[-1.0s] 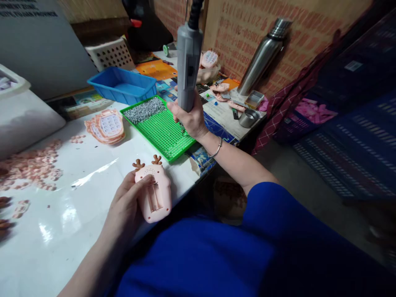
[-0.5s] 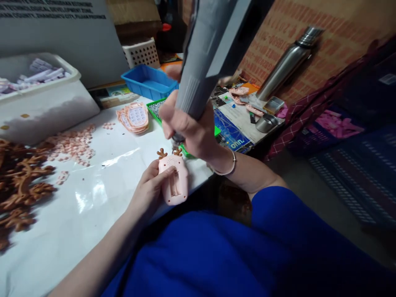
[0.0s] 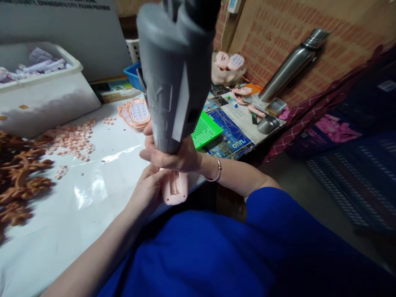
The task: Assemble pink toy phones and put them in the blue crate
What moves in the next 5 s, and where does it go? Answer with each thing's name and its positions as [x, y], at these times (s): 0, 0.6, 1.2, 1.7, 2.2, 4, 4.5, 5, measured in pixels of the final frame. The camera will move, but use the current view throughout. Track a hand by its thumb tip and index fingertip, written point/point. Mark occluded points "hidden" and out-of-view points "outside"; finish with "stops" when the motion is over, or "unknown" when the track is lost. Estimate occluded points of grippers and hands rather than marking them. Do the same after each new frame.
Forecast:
pink reindeer toy phone: [175, 183] [177, 191] [154, 165] [152, 163] [152, 163] [140, 166] hidden hidden
grey electric screwdriver: [174, 78] [234, 63] [232, 61] [199, 72] [212, 73] [194, 66] [163, 94] [141, 92]
left hand: [179, 168]/[174, 162] [187, 191]/[182, 187] [163, 168]/[156, 159] [160, 164]/[156, 153] [162, 162]/[158, 152] [140, 177]/[141, 172] unknown
right hand: [126, 152]/[146, 132] [204, 87]/[215, 91] [199, 82]/[211, 89] [142, 146]/[171, 130] [141, 140]/[164, 111] [121, 163]/[129, 108] [117, 174]/[139, 144] [105, 180]/[130, 138]

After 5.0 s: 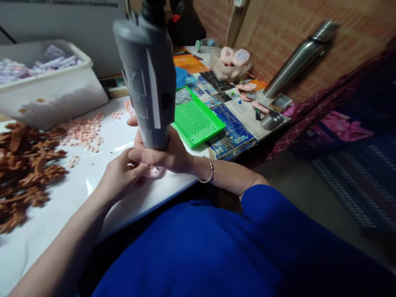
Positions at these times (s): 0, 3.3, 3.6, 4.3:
grey electric screwdriver: [150, 83] hidden hidden [154, 123]
right hand: [119, 161]/[139, 127] [105, 192]/[87, 204] [96, 210]/[76, 223] outside

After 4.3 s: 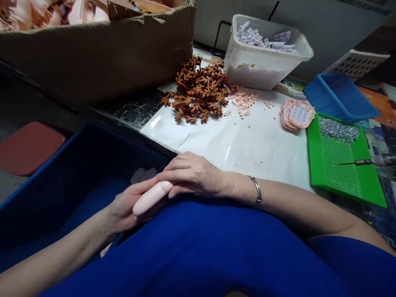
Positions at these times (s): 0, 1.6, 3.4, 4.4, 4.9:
pink reindeer toy phone: [153, 197] [118, 187] hidden hidden hidden
green and brown circuit board: hidden hidden hidden [271, 157] [265, 140]
left hand: [163, 176]/[166, 194] [118, 172]/[112, 176] unknown
right hand: [165, 196]/[156, 178] [213, 160]/[206, 160] [260, 88]/[247, 81] [287, 159]/[290, 149] [285, 156]/[281, 151]

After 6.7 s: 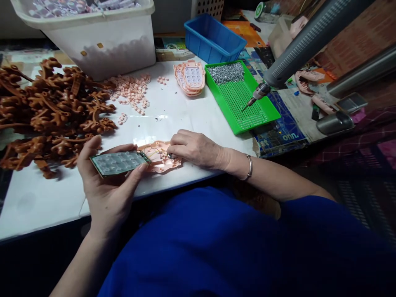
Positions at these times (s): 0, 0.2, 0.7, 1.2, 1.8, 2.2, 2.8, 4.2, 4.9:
pink toy phone shell half: [158, 158] [158, 158] [158, 158] [158, 158] [168, 159] [165, 156] stops
green and brown circuit board: [119, 163] [121, 163] [122, 158] [155, 142] [182, 130] [188, 140] [192, 165] [174, 142] [171, 143]
left hand: [150, 167]/[104, 136] [151, 167]/[107, 135] [156, 166]/[61, 117] [161, 161]/[101, 109] [173, 151]/[168, 159] [167, 159]/[169, 159] [170, 161]/[169, 161] stops
right hand: [172, 151]/[170, 152] [170, 155]/[170, 152] [173, 153]/[169, 152] [158, 143]/[158, 142] [176, 132]/[177, 130] [185, 144]/[185, 142] [196, 161]/[187, 164] [179, 145]/[183, 141] [179, 144]/[182, 139]

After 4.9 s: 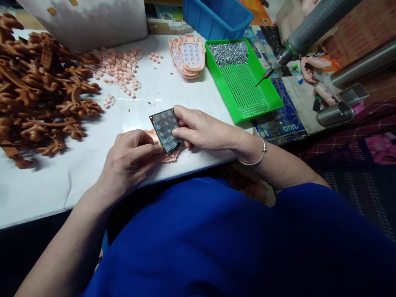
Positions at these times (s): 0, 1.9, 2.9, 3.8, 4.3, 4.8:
pink toy phone shell half: [158, 145] [159, 148] [158, 148] [149, 153] [150, 158] [150, 157]
green and brown circuit board: [166, 130] hidden [160, 131] [150, 151] [154, 156] [154, 154]
left hand: [162, 152]/[164, 154] [154, 158]/[164, 153] [156, 162]/[165, 154] [137, 164]/[112, 122] [147, 170]/[140, 138] [151, 170]/[132, 134]

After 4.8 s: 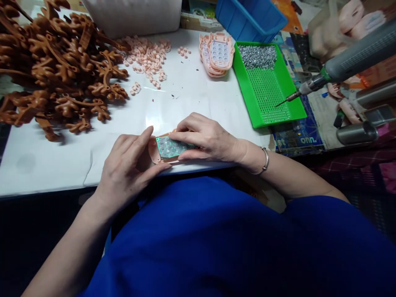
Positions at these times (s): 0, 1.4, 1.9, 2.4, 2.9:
grey electric screwdriver: [356, 56] [356, 56] [356, 56] [356, 56] outside
pink toy phone shell half: [170, 148] [170, 149] [175, 136] [183, 140] [188, 143]
green and brown circuit board: [173, 147] [172, 147] [175, 141] [176, 139] [188, 143]
left hand: [167, 162]/[159, 124] [168, 162]/[159, 124] [187, 164]/[193, 153] [191, 155]/[193, 152] [180, 158]/[190, 155]
right hand: [177, 161]/[166, 138] [178, 161]/[169, 146] [174, 153]/[171, 144] [185, 154]/[164, 126] outside

